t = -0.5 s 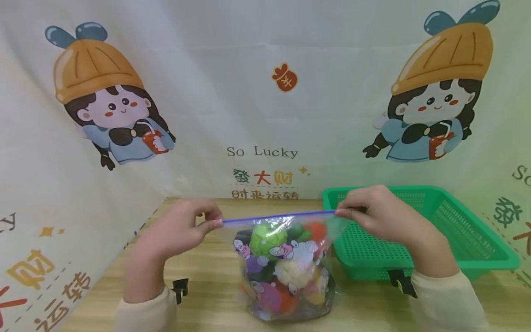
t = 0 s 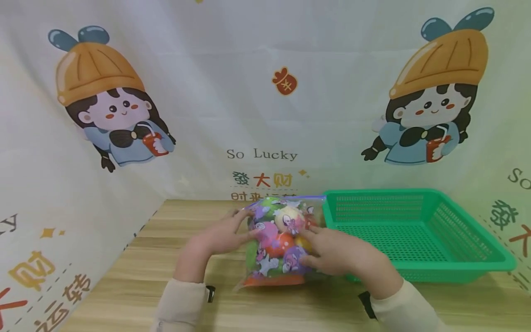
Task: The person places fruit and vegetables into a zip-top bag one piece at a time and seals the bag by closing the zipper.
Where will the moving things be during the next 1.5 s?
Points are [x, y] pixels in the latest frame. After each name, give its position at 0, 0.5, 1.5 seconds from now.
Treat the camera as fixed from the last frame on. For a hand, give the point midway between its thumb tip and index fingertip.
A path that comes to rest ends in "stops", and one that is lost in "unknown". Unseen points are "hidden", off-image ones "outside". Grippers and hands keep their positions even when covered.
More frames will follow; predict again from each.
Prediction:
left hand: [252, 216] [256, 236] unknown
right hand: [291, 237] [292, 254] unknown

